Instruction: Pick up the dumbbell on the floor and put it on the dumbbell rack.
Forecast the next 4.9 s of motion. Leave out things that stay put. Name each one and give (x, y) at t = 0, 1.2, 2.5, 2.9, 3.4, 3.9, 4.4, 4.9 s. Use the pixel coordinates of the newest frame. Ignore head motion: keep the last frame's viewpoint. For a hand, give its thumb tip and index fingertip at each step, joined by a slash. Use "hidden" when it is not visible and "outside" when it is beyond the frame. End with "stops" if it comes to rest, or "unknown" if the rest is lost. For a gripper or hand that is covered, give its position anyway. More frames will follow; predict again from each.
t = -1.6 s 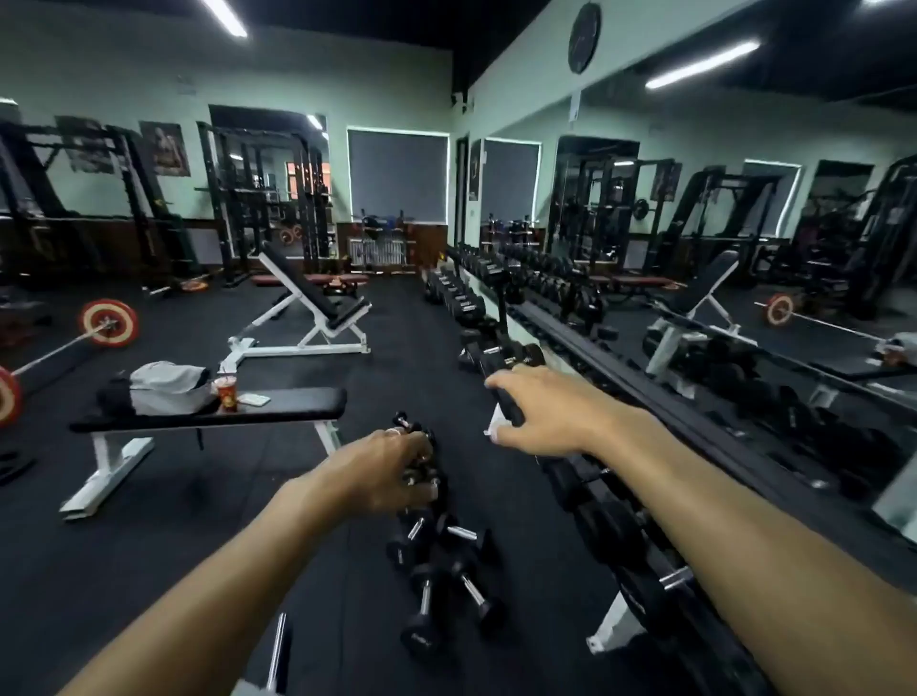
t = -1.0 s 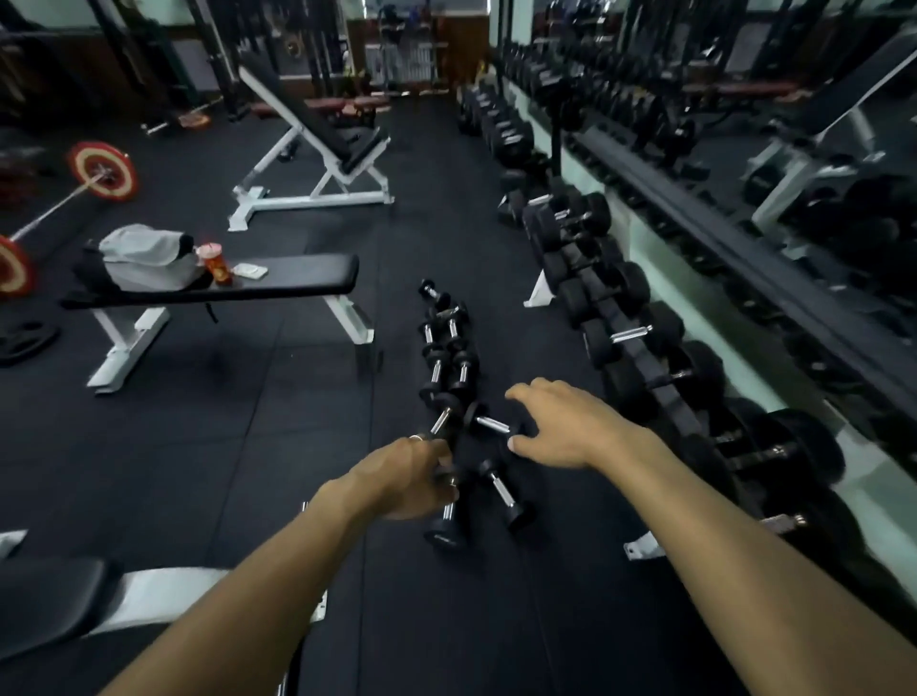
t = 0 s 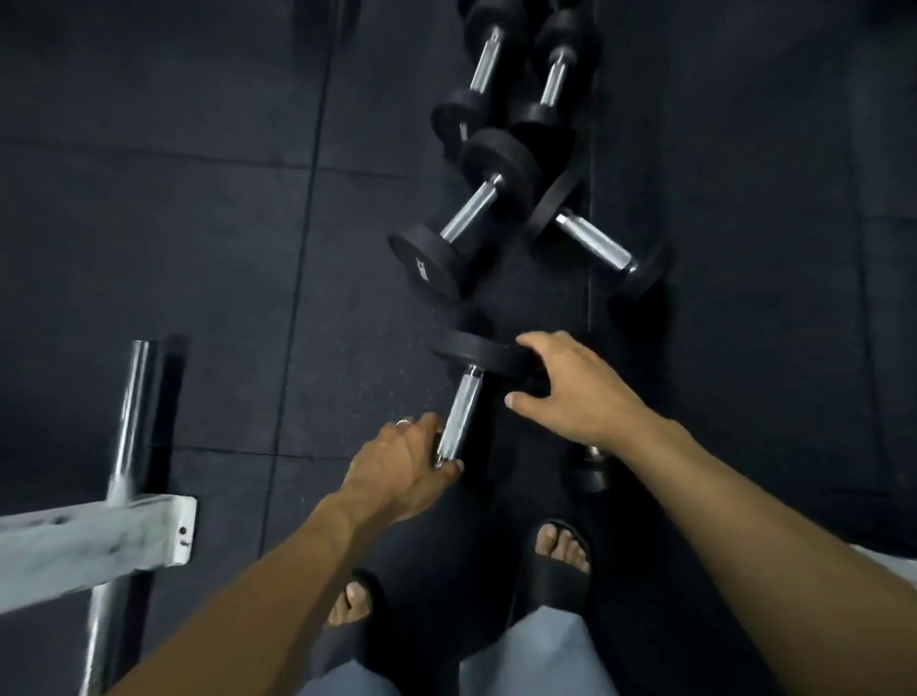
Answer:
black dumbbell with chrome handle: (458, 416) (497, 415) hidden hidden hidden hidden hidden hidden
left hand: (461, 460)/(438, 432) (485, 479)/(495, 410) unknown
right hand: (505, 396)/(517, 332) (525, 359)/(540, 319) unknown

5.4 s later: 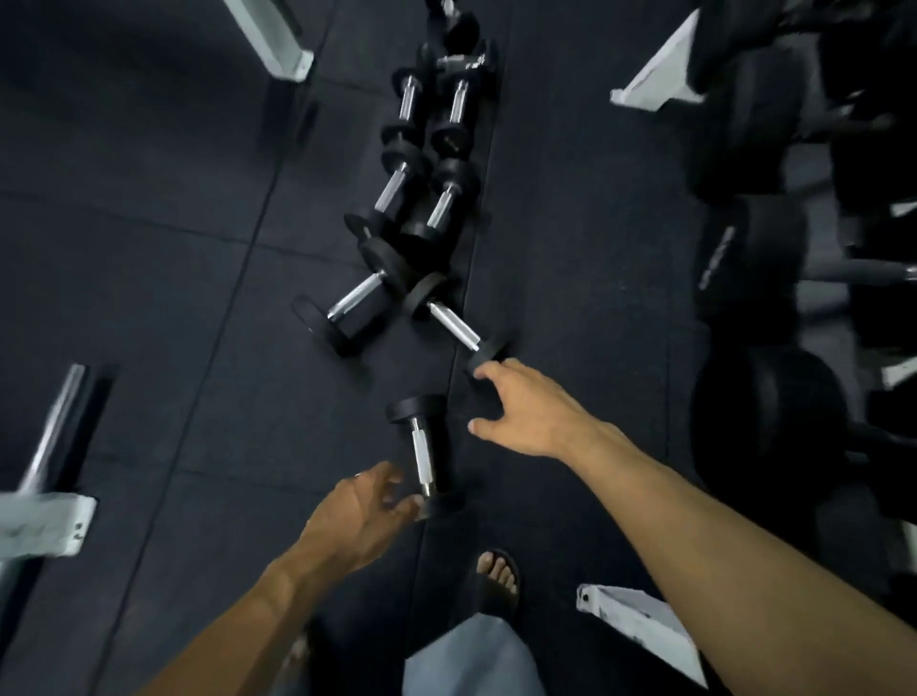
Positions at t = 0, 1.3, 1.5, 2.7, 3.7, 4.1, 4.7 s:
left hand: (422, 491)/(403, 479) (425, 500)/(416, 457) (421, 495)/(420, 441) unknown
right hand: (469, 423)/(475, 367) (418, 422)/(426, 393) (427, 402)/(438, 366) unknown

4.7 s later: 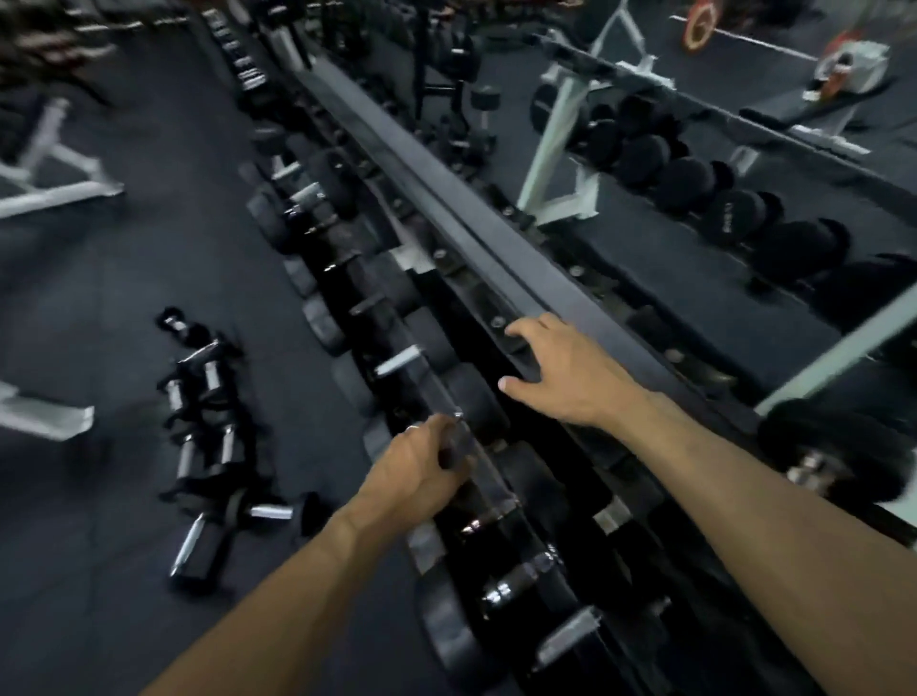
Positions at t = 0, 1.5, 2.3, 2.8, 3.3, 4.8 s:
black dumbbell with chrome handle: (269, 511) (269, 511) (274, 514) (231, 481) (185, 380) (629, 347)
left hand: (470, 453)/(456, 425) (250, 510)/(236, 521) (298, 518)/(276, 513) (253, 499)/(240, 477) (200, 425)/(207, 382) (618, 396)/(635, 358)
right hand: (496, 379)/(505, 326) (231, 489)/(221, 474) (254, 503)/(252, 491) (219, 456)/(224, 441) (188, 345)/(202, 325) (663, 311)/(687, 298)

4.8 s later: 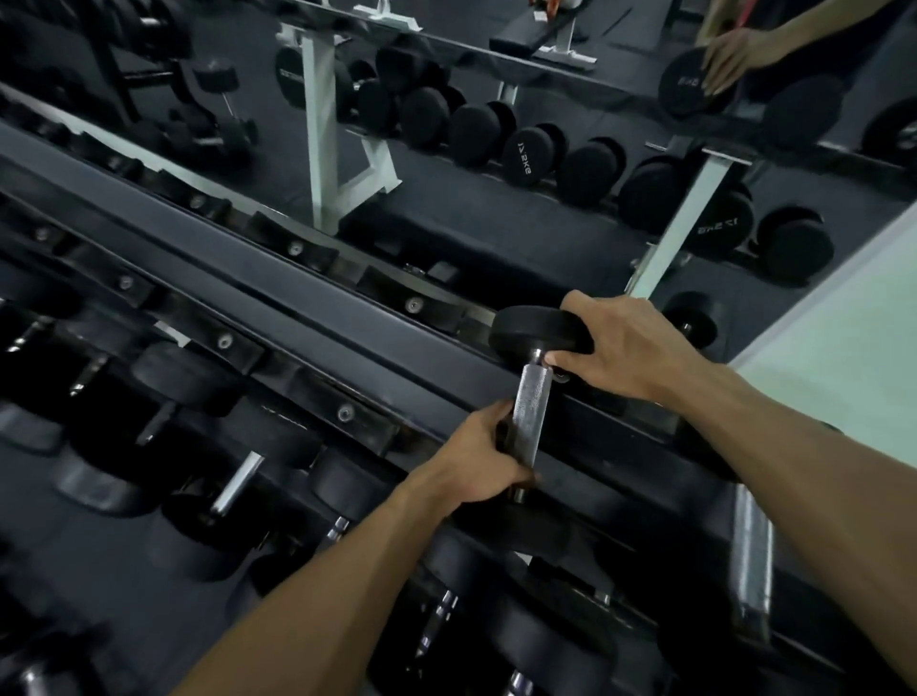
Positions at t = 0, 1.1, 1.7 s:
black dumbbell with chrome handle: (527, 416) (500, 464) hidden
left hand: (538, 477)/(532, 409) (313, 490)/(293, 452) outside
right hand: (545, 352)/(564, 324) (293, 391)/(302, 328) outside

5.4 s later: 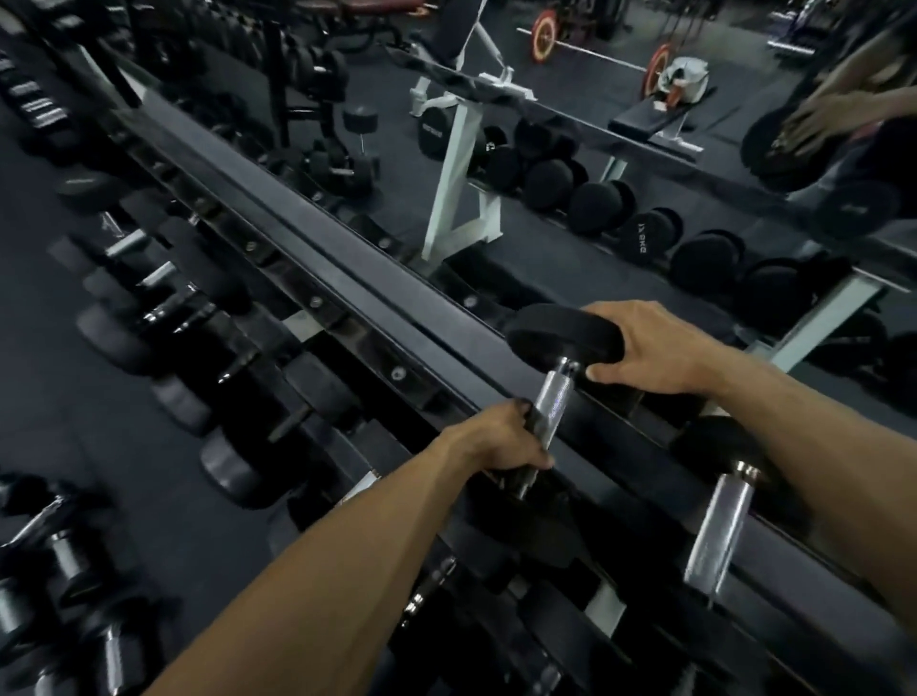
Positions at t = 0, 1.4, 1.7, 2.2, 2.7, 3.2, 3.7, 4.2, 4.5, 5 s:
black dumbbell with chrome handle: (113, 660) (113, 660) (113, 660) (113, 660) (113, 660) (113, 660) (119, 654) (113, 652) (58, 635) outside
left hand: (553, 463)/(534, 432) (517, 404)/(500, 391) (395, 416)/(379, 398) outside outside (55, 690)/(46, 687) (136, 681)/(115, 655) (122, 686)/(108, 649) (68, 671)/(59, 624) outside
right hand: (592, 376)/(567, 335) (537, 334)/(535, 281) (406, 347)/(402, 289) outside outside (80, 624)/(63, 608) (120, 626)/(101, 612) (118, 619)/(99, 605) (73, 593)/(50, 575) outside

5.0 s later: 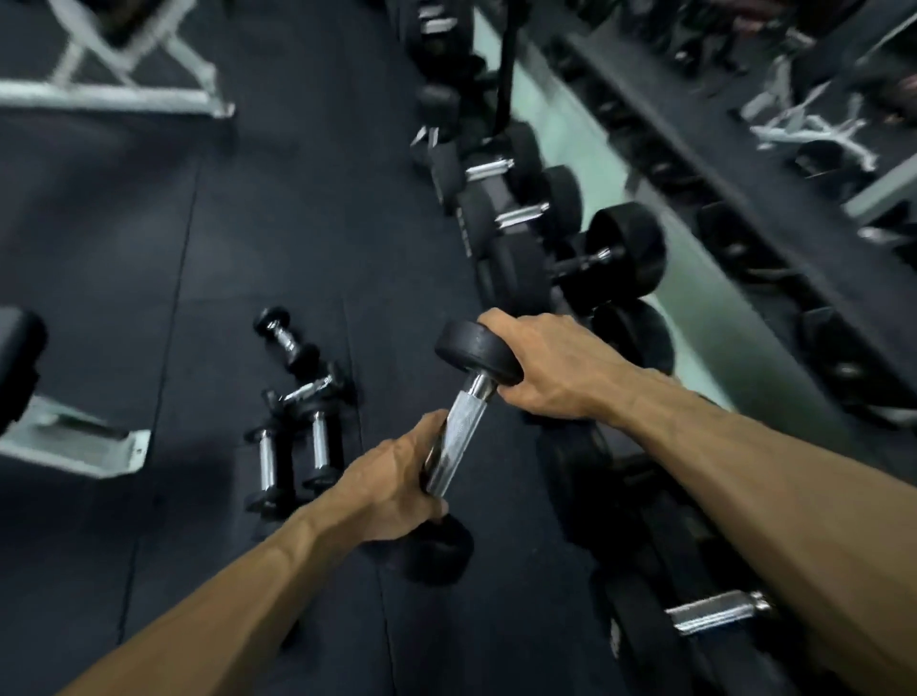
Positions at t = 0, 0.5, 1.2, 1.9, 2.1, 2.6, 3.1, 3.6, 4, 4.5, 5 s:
black dumbbell with chrome handle: (454, 442) outside outside outside outside hidden hidden hidden hidden hidden hidden
left hand: (448, 507)/(461, 415) outside outside outside outside (673, 495)/(621, 448) (226, 660)/(208, 604) (237, 601)/(223, 587) (261, 607)/(250, 601) (284, 613)/(276, 584) (288, 611)/(281, 578)
right hand: (498, 387)/(489, 340) outside outside outside outside (765, 387)/(724, 283) (309, 507)/(298, 429) (287, 523)/(275, 493) (286, 540)/(285, 510) (281, 544)/(282, 521) (286, 535)/(285, 514)

